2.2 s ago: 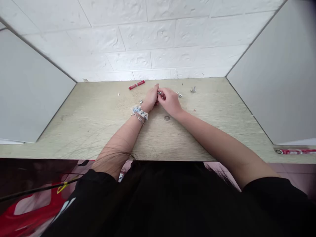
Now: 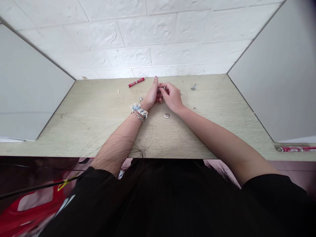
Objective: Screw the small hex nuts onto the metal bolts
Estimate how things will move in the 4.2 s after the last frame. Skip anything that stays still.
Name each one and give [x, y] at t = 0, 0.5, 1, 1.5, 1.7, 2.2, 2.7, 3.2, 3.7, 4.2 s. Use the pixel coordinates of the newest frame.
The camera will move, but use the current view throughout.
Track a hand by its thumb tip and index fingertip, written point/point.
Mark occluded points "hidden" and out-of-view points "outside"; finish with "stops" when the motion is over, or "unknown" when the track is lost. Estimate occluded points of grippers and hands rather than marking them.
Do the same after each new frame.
left hand: [159, 77]/[168, 88] [159, 81]/[162, 90] [161, 81]/[164, 91] [159, 80]/[162, 89] [157, 80]/[163, 89] [156, 79]/[162, 89] [156, 78]/[162, 90] [159, 78]/[162, 91] [162, 88]/[165, 90] [163, 88]/[164, 91]
right hand: [160, 88]/[159, 89] [158, 90]/[157, 90] [158, 91]/[157, 91] [158, 91]/[156, 91] [158, 91]/[156, 91] [157, 91]/[154, 91] [156, 92]/[152, 90] [157, 91]/[154, 92] [160, 89]/[155, 86] [159, 91]/[156, 85]

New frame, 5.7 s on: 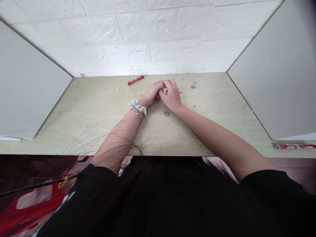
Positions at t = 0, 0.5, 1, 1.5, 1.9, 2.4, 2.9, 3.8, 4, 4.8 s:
left hand: [165, 86]/[163, 88] [165, 88]/[164, 89] [165, 87]/[165, 90] [167, 87]/[166, 89] [168, 87]/[167, 89] [162, 85]/[166, 86] [160, 85]/[162, 88] [160, 82]/[161, 84] stops
right hand: [160, 89]/[157, 85] [161, 91]/[156, 87] [161, 88]/[159, 85] [162, 88]/[160, 87] [161, 89]/[161, 88] [158, 86]/[162, 87] [159, 86]/[157, 84] [160, 83]/[160, 85] stops

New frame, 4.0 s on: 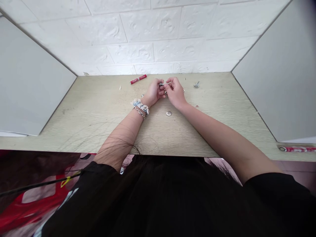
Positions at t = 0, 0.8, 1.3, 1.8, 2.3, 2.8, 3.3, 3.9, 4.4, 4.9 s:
right hand: [162, 81]/[164, 83] [161, 82]/[164, 86] [162, 79]/[166, 91] [164, 85]/[167, 92] [164, 84]/[163, 84] [162, 78]/[165, 91] [162, 85]/[164, 94] [161, 81]/[165, 90] [162, 81]/[165, 90] [162, 78]/[163, 92]

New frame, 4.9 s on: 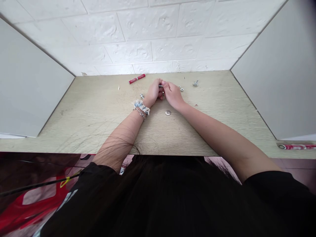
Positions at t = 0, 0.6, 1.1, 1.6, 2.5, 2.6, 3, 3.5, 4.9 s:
right hand: [160, 77]/[162, 91] [160, 78]/[160, 91] [160, 87]/[164, 93] stops

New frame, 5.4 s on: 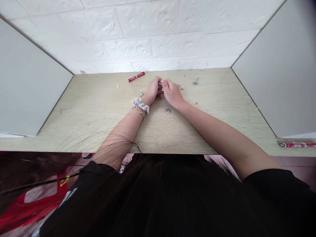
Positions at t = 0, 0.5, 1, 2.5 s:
right hand: [159, 78]/[160, 88] [158, 86]/[158, 82] [158, 80]/[159, 87] [158, 82]/[159, 85]

